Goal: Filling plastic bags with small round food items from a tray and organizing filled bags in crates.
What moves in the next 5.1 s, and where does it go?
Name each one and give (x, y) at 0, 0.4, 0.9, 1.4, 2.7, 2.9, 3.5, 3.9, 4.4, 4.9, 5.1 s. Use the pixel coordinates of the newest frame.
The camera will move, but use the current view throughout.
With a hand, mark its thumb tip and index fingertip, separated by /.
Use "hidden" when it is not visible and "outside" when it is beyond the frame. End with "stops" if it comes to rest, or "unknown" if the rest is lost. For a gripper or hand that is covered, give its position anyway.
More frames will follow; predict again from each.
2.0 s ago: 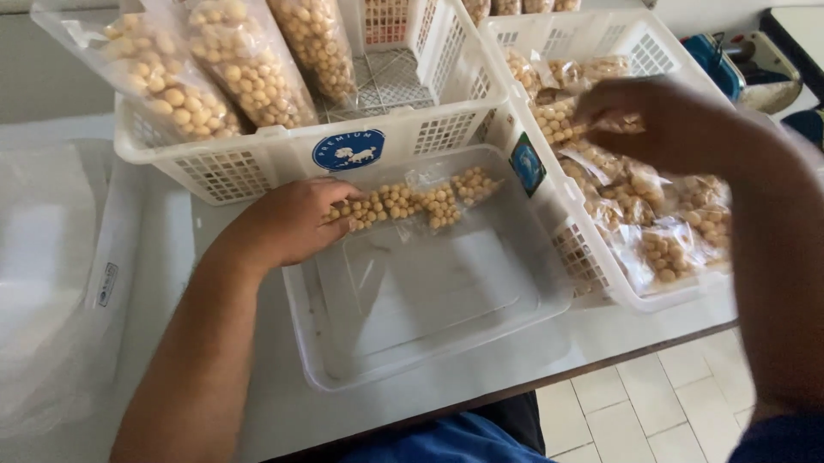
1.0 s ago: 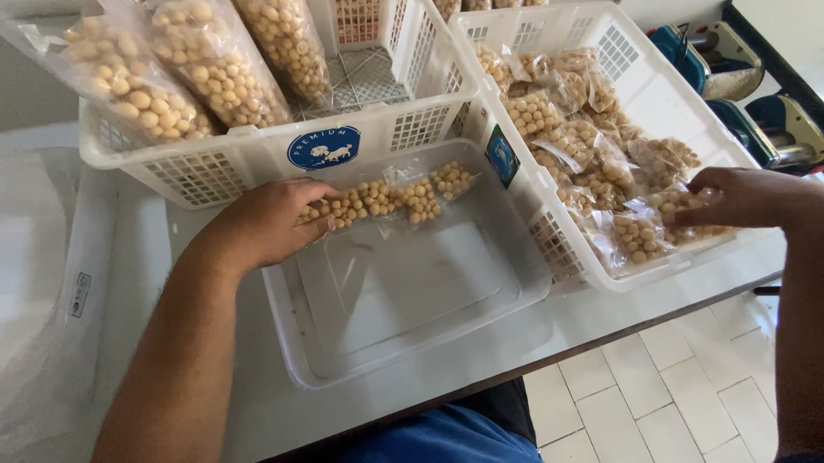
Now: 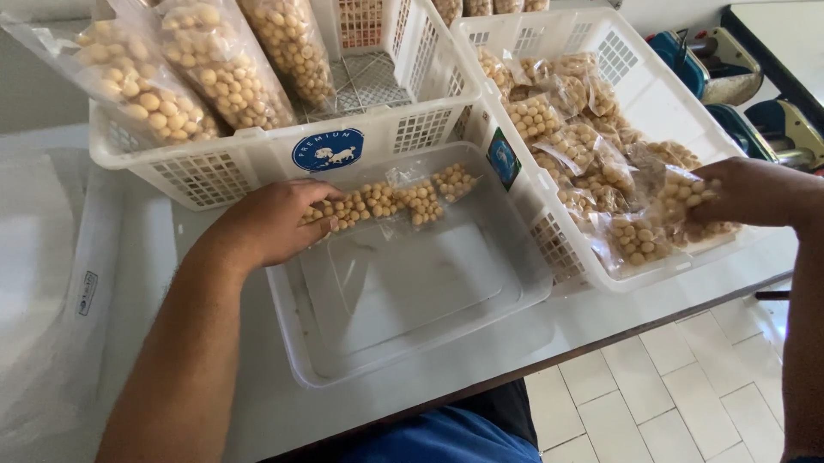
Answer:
small clear packets of round snacks: (684, 193) (745, 98) (372, 186) (348, 238) (385, 231) stops
small clear packets of round snacks: (666, 157) (666, 157) (666, 157) (666, 157) (666, 157) (666, 157) (666, 157) (670, 159) (476, 159) (435, 202) (433, 219)
left hand: (336, 222)/(339, 195) (341, 219)/(347, 191) (364, 207)/(355, 184) (314, 233)/(309, 217) (390, 259)/(403, 247) (378, 270)/(384, 262) (378, 266)/(390, 243) (380, 265)/(395, 239) (407, 240)/(402, 170) (356, 181)/(353, 166) (371, 202)/(363, 181)
right hand: (683, 216)/(687, 195) (617, 126)/(598, 96) (389, 214)/(378, 176) (374, 235)/(360, 226) (422, 151)/(405, 151) (511, 95)/(503, 94) (662, 190)/(669, 137) (666, 170)/(674, 138) (513, 167)/(472, 146) (447, 202)/(433, 196) (428, 183)/(411, 167)

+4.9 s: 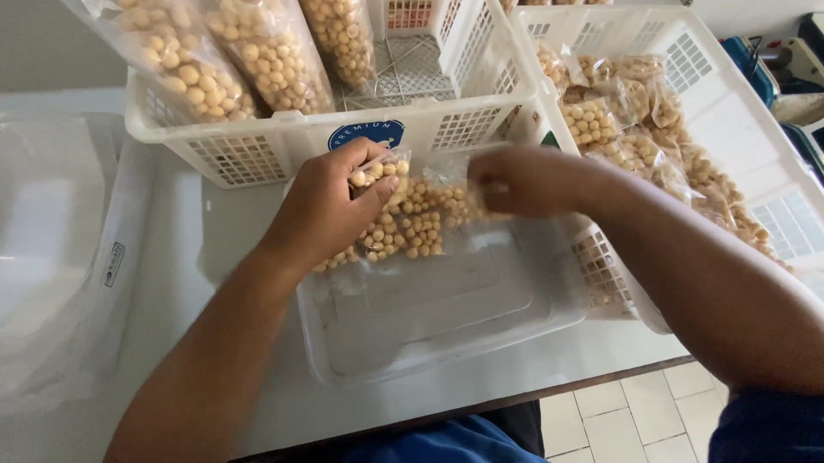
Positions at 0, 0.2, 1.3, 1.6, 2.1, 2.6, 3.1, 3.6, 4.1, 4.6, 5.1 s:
small clear packets of round snacks: (474, 206) (468, 221) (466, 224) (479, 228) (476, 222) (470, 220) (484, 222) stops
small clear packets of round snacks: (641, 157) (641, 157) (641, 157) (641, 157) (641, 157) (641, 157) (641, 157) (641, 157) (618, 160) (648, 151) (573, 126)
left hand: (395, 176)/(393, 159) (409, 200)/(401, 177) (410, 206)/(403, 177) (401, 207)/(395, 178) (393, 218)/(393, 193) (384, 230)/(389, 208) (384, 236)/(393, 207) (389, 240)/(397, 205) (387, 242)/(393, 206) (389, 231)/(390, 196) (410, 211)/(404, 149)
right hand: (485, 205)/(470, 196) (469, 184)/(452, 164) (488, 238)/(475, 235) (490, 206)/(478, 207) (494, 217)/(488, 216) (491, 226)/(481, 222) (491, 184)/(474, 179) (641, 188)/(650, 124) (604, 181)/(621, 143) (669, 142)/(672, 132) (585, 120)/(589, 105)

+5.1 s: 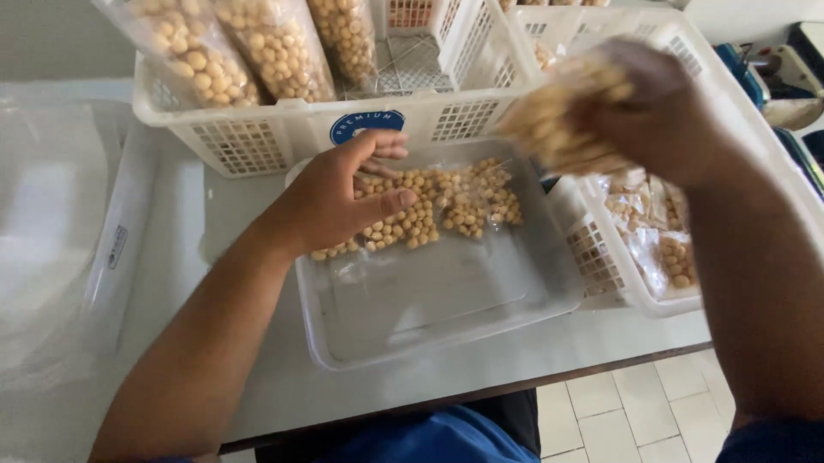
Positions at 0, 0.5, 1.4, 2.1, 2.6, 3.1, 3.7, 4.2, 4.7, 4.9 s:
small clear packets of round snacks: (566, 118) (394, 178) (389, 251) (419, 243) (380, 265) stops
small clear packet of round snacks: (582, 117) (582, 117) (582, 117) (582, 117) (582, 117) (575, 116) (470, 216) (467, 252) stops
small clear packet of round snacks: hidden hidden hidden hidden hidden hidden hidden hidden (630, 59) (571, 53)
left hand: (409, 197)/(404, 140) (370, 217)/(352, 200) (324, 257)/(331, 250) (400, 298)/(392, 287) (420, 305)/(445, 272) (412, 295)/(428, 263) (413, 287)/(424, 263) (411, 291)/(415, 274) (421, 298)/(446, 267) (435, 322)/(454, 287)
right hand: (578, 112)/(582, 98) (423, 171)/(413, 158) (408, 231)/(384, 210) (443, 226)/(425, 238) (575, 60)/(571, 64) (576, 139)/(582, 126) (474, 203)/(469, 193) unknown

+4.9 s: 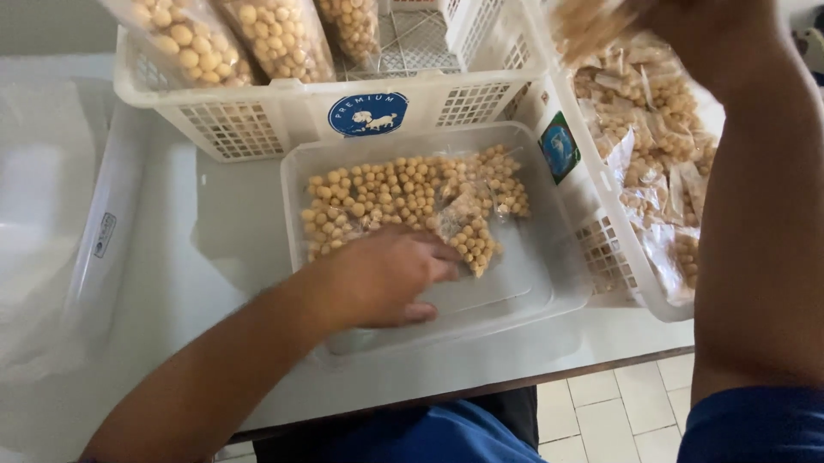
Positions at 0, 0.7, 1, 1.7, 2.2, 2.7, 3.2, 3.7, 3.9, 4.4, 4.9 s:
small clear packet of round snacks: (590, 26) (510, 209) (512, 219) (511, 220) (511, 219) (518, 225) stops
small clear packets of round snacks: hidden hidden hidden hidden hidden hidden (669, 103) (669, 103) (669, 103) (665, 120) (666, 122)
left hand: (436, 313)/(456, 277) (444, 269)/(454, 269) (439, 267)/(457, 248) (268, 154)/(274, 149) (266, 157)/(275, 150) (270, 159)/(280, 151) (269, 160)/(275, 148) (272, 161)/(277, 154) stops
right hand: (613, 40)/(603, 36) (526, 199)/(523, 184) (510, 178)/(513, 173) (496, 174)/(498, 176) (496, 177)/(493, 175) (523, 93)/(525, 100) (685, 59)/(714, 50) (666, 83)/(699, 96) (654, 90)/(688, 110) (651, 96)/(688, 105) (645, 95)/(680, 121)

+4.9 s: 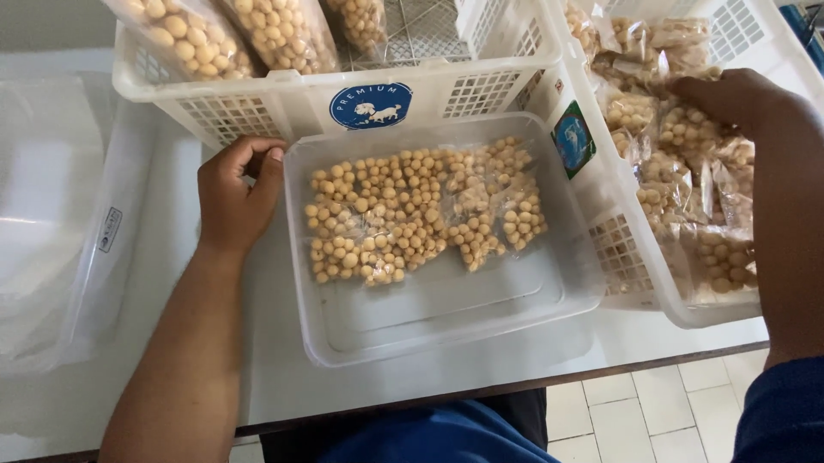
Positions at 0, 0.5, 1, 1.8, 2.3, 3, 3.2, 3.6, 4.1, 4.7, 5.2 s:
small clear packets of round snacks: (691, 113) (761, 91) outside (365, 186) (381, 263) (403, 266) (388, 254) (399, 270) (391, 245) (415, 279) (393, 268)
small clear packets of round snacks: hidden hidden hidden hidden hidden hidden hidden hidden (653, 133) (653, 133) (635, 140)
left hand: (276, 153)/(283, 151) (275, 153)/(285, 149) (272, 142)/(274, 128) (292, 179)/(300, 178) (326, 275)/(343, 276) (387, 262)/(388, 177) (364, 255)/(380, 188) (374, 279)/(374, 252) (413, 293)/(451, 285) (453, 299)/(459, 262) (331, 206)/(338, 174)
right hand: (669, 84)/(707, 112) (731, 44)/(735, 74) outside (395, 179)/(394, 168) (426, 250)/(399, 229) (408, 250)/(374, 232) (430, 232)/(388, 199) (416, 223)/(374, 188) (622, 24)/(626, 21) (649, 126)/(674, 105) (636, 138)/(641, 131)

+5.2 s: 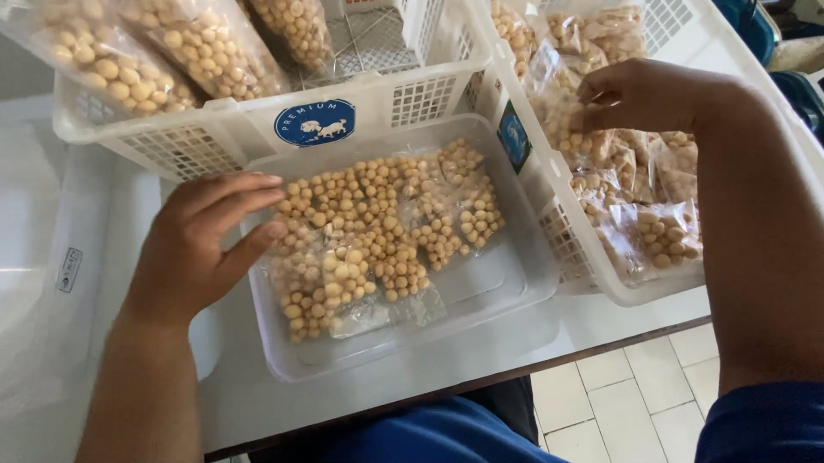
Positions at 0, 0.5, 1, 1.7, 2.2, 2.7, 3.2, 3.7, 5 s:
small clear packets of round snacks: (575, 131) (575, 129) (588, 70) (466, 249) (470, 257) (470, 257) (470, 257) (470, 257) hidden
empty clear plastic bag: (26, 264) (26, 264) (26, 264) (26, 264) (26, 264) (26, 264) outside outside (276, 316)
left hand: (281, 226)/(286, 194) (272, 231)/(276, 210) (256, 217)/(259, 205) (263, 214)/(270, 212) (263, 213)/(271, 207) (55, 276)/outside outside outside (317, 201)/(276, 209)
right hand: (577, 129)/(584, 121) (577, 156)/(567, 119) (588, 82)/(600, 50) (491, 232)/(473, 210) (473, 230)/(473, 215) (471, 232)/(473, 221) (475, 235)/(470, 223) (475, 236)/(464, 222) (299, 279)/(291, 287)

